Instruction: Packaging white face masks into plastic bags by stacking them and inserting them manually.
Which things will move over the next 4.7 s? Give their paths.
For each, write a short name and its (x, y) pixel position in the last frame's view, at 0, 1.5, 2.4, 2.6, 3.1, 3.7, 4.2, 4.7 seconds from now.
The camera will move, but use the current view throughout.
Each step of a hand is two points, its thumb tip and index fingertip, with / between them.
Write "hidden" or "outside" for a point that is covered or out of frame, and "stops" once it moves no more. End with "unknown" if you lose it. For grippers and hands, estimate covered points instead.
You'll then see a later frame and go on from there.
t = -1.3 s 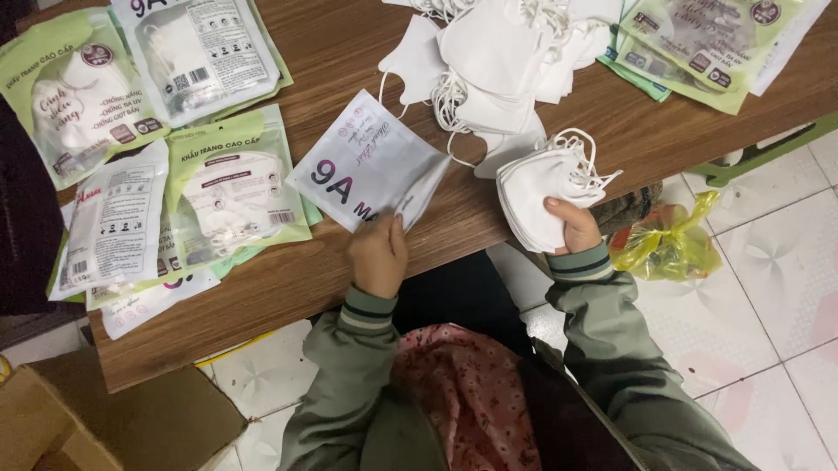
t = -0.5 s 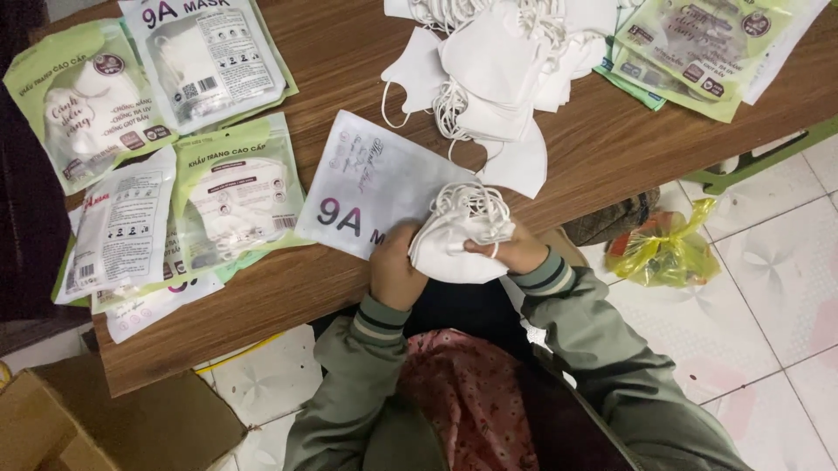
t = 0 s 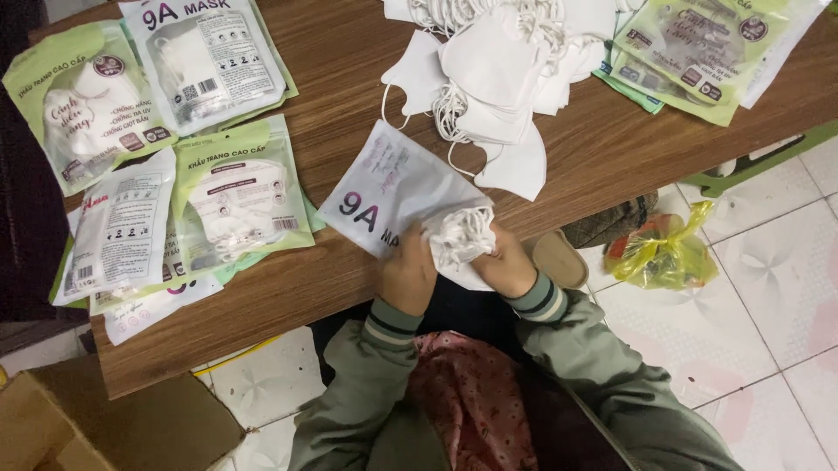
white 9A mask plastic bag: (390, 194) (446, 292) (212, 190) stops
stack of white face masks: (461, 242) (460, 286) hidden hidden hidden hidden hidden hidden
white face mask: (515, 165) (515, 165) (515, 165) (515, 165) (509, 161) (474, 209) (428, 242) (420, 229)
left hand: (422, 239)/(416, 221) (404, 310)/(384, 261) (228, 224)/(233, 194) (246, 248)/(234, 189) (381, 252)/(360, 220) (406, 232)/(407, 220) (415, 232)/(407, 212) (394, 228)/(373, 204)
right hand: (461, 250)/(456, 225) (460, 233)/(450, 216) (458, 237)/(446, 226) (476, 216)/(472, 203) (501, 176)/(540, 124) (479, 228)/(489, 168) (437, 241)/(419, 210) (451, 164)/(428, 129)

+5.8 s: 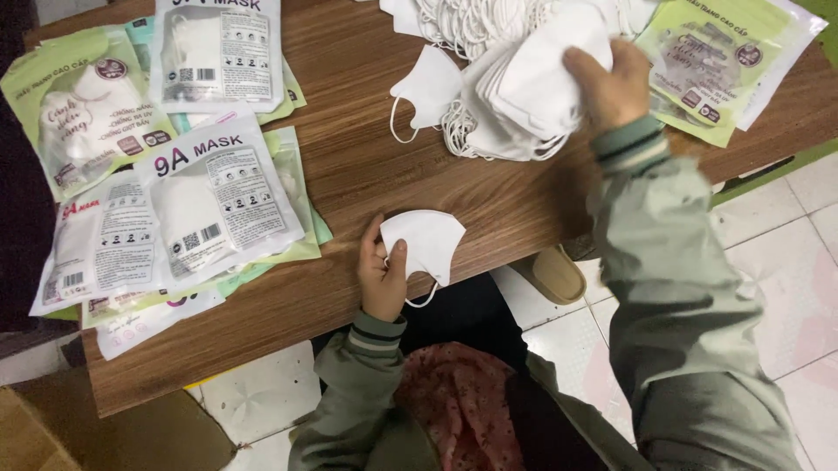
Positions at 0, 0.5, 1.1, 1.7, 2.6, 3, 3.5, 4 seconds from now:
bunch of white face masks: (543, 79) (522, 159) (497, 171) stops
white face mask: hidden hidden (517, 158) (513, 169) (429, 259) (426, 259) (434, 254) (434, 254)
left hand: (400, 243)/(379, 216) (394, 241)/(389, 221) (395, 240)/(395, 224) (388, 235)/(392, 222) (389, 238)/(397, 226) (396, 240)/(401, 230) (395, 239)/(403, 231) (392, 236)/(398, 227)
right hand: (562, 57)/(582, 54) (528, 154)/(569, 106) (524, 162)/(542, 128) (537, 156)/(542, 152) (430, 232)/(432, 236) (424, 233)/(430, 233) (513, 160)/(525, 125) (517, 159)/(527, 141)

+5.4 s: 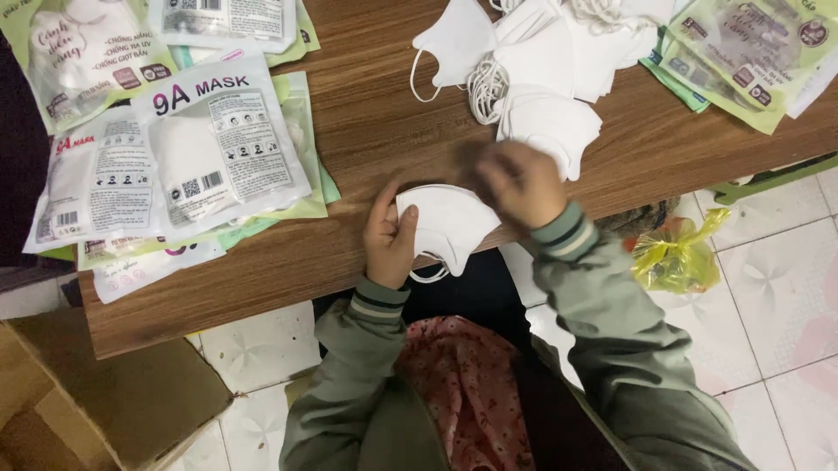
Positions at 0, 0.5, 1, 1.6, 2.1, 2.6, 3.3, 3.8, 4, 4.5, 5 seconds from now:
white face mask: (553, 131) (539, 131) (537, 141) (439, 233) (447, 230) (445, 226) hidden hidden hidden hidden hidden
white face mask: hidden hidden hidden (516, 153) (513, 155) (554, 145) (448, 221) stops
left hand: (410, 207)/(397, 179) (421, 214)/(423, 197) stops
right hand: (474, 167)/(482, 154) (543, 138)/(565, 96) (562, 128)/(571, 117) (437, 203)/(440, 194) (518, 163)/(562, 118) (582, 128)/(588, 119) (457, 198)/(459, 190) (481, 181)/(485, 168) (551, 134)/(568, 103) (554, 137)/(587, 100) (577, 123)/(584, 113)

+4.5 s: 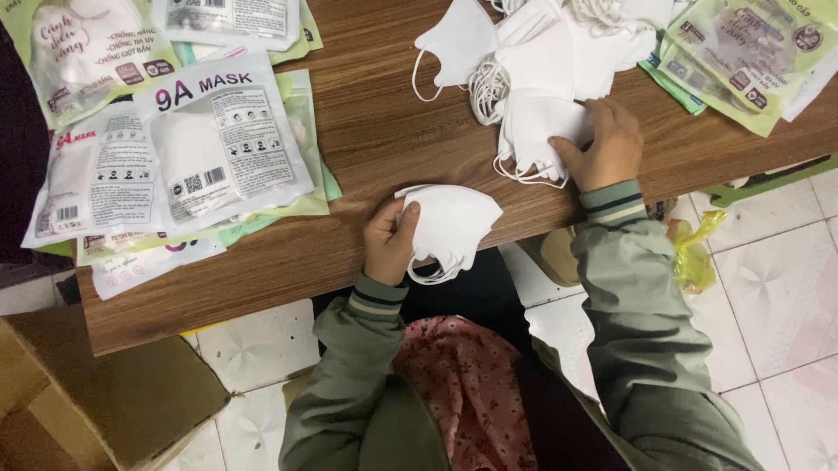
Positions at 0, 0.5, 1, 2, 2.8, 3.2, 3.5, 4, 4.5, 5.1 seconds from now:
white face mask: (452, 222) (452, 224) (435, 224) hidden hidden hidden hidden hidden hidden hidden
white face mask: (542, 131) (541, 142) (495, 198) (456, 226) (457, 225) (458, 225) (457, 224) (456, 222) hidden hidden
white face mask: hidden hidden (536, 131) (536, 131) (534, 133) (531, 131) (533, 133) (555, 124) (455, 225) (452, 226)
left hand: (415, 204)/(421, 199) (414, 204)/(419, 198) (411, 203)/(407, 181) (415, 205)/(420, 196) stops
right hand: (554, 138)/(588, 103) (577, 125)/(584, 116) (526, 170)/(527, 161) (537, 148)/(560, 120) (544, 152)/(574, 123) (548, 148)/(566, 132) (553, 144)/(568, 138) (565, 136)/(575, 133) (468, 212)/(471, 215) (466, 208)/(469, 202)

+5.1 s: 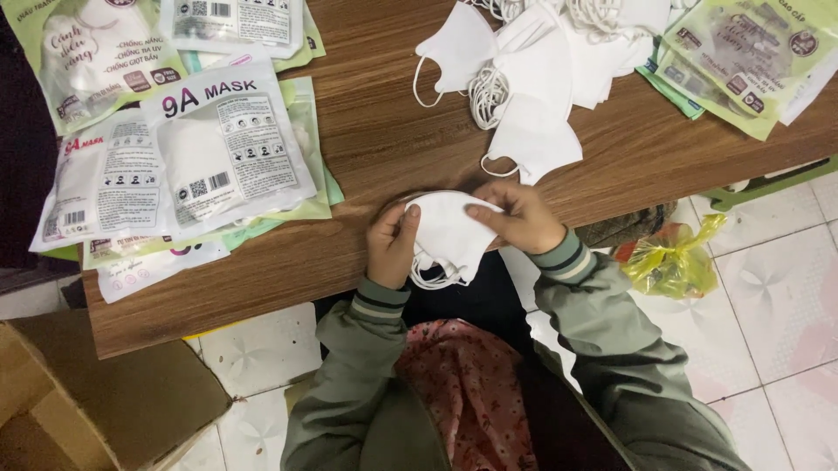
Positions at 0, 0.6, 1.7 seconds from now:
white face mask: (536, 139) (529, 137) (453, 224)
right hand: (467, 213)/(470, 207) (534, 154)/(575, 110) (469, 197)/(471, 196)

